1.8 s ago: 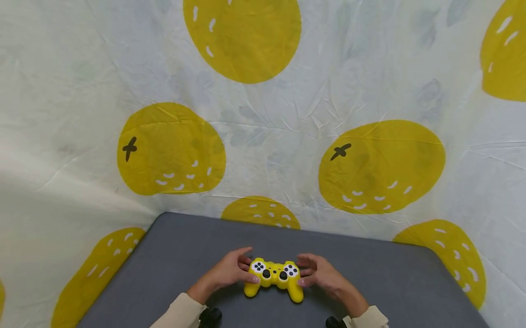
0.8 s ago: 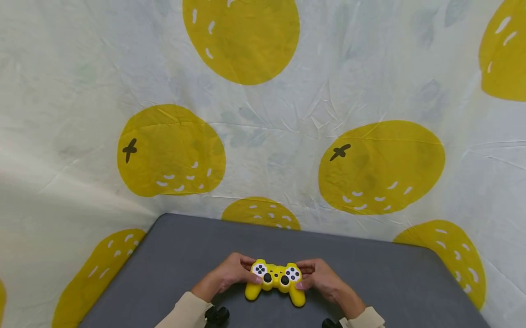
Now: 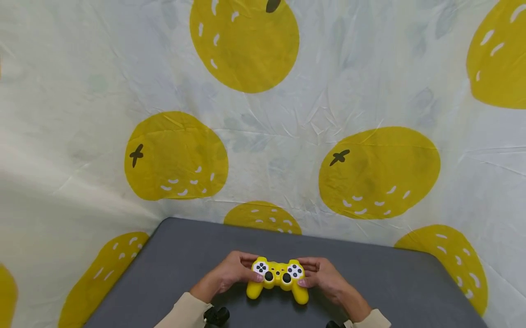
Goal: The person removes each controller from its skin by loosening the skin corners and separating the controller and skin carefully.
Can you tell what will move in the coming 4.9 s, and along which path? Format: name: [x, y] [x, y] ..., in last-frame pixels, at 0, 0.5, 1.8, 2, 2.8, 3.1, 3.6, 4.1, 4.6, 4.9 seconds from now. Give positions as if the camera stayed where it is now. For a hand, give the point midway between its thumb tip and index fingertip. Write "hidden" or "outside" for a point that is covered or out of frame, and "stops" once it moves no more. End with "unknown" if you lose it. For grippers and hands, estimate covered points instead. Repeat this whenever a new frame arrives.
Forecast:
white game controller in yellow silicone skin: [278, 275] [278, 270] [281, 262] stops
left hand: [268, 271] [269, 263] [270, 255] [271, 255] [273, 255] stops
right hand: [300, 274] [301, 268] [305, 261] [307, 260] [312, 261] [308, 262] [307, 264] [307, 265] [309, 269] [311, 268]

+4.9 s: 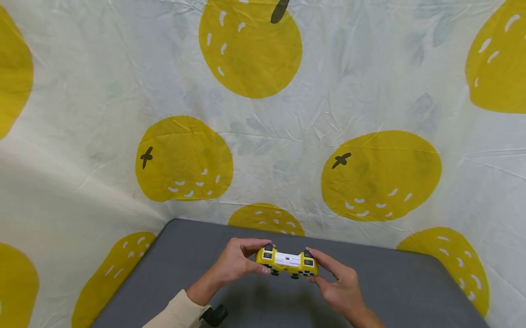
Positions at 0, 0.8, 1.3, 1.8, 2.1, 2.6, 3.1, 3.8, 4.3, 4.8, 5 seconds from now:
left hand: [276, 257] [279, 258] [279, 256] [279, 259] [280, 259] [280, 264] stops

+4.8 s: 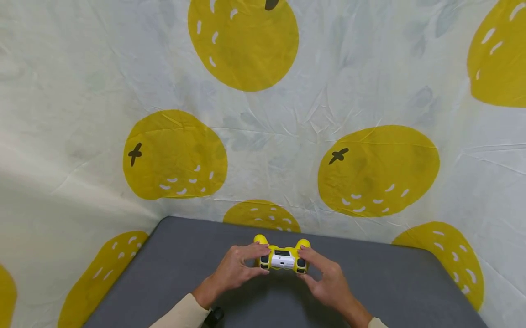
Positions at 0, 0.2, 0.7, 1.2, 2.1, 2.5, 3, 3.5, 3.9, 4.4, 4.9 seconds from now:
right hand: [304, 267] [305, 270] [303, 271] [302, 271] [302, 272] stops

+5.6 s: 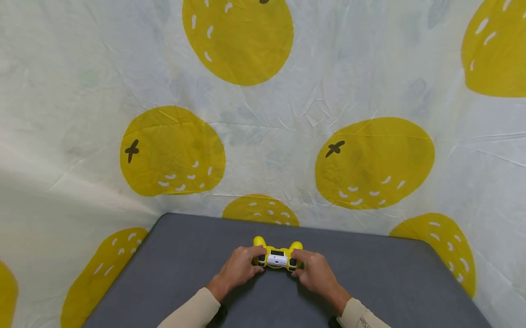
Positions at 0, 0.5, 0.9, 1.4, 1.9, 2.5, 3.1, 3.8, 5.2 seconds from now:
right hand: [297, 269] [293, 262] [291, 262] [294, 256] [292, 258] stops

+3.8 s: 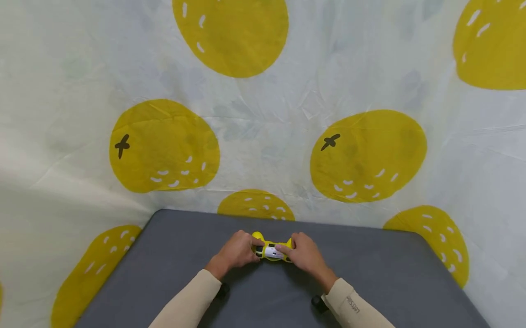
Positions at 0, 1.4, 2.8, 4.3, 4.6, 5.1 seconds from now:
right hand: [291, 252] [290, 256] [299, 249] [291, 265] [291, 272] [295, 267]

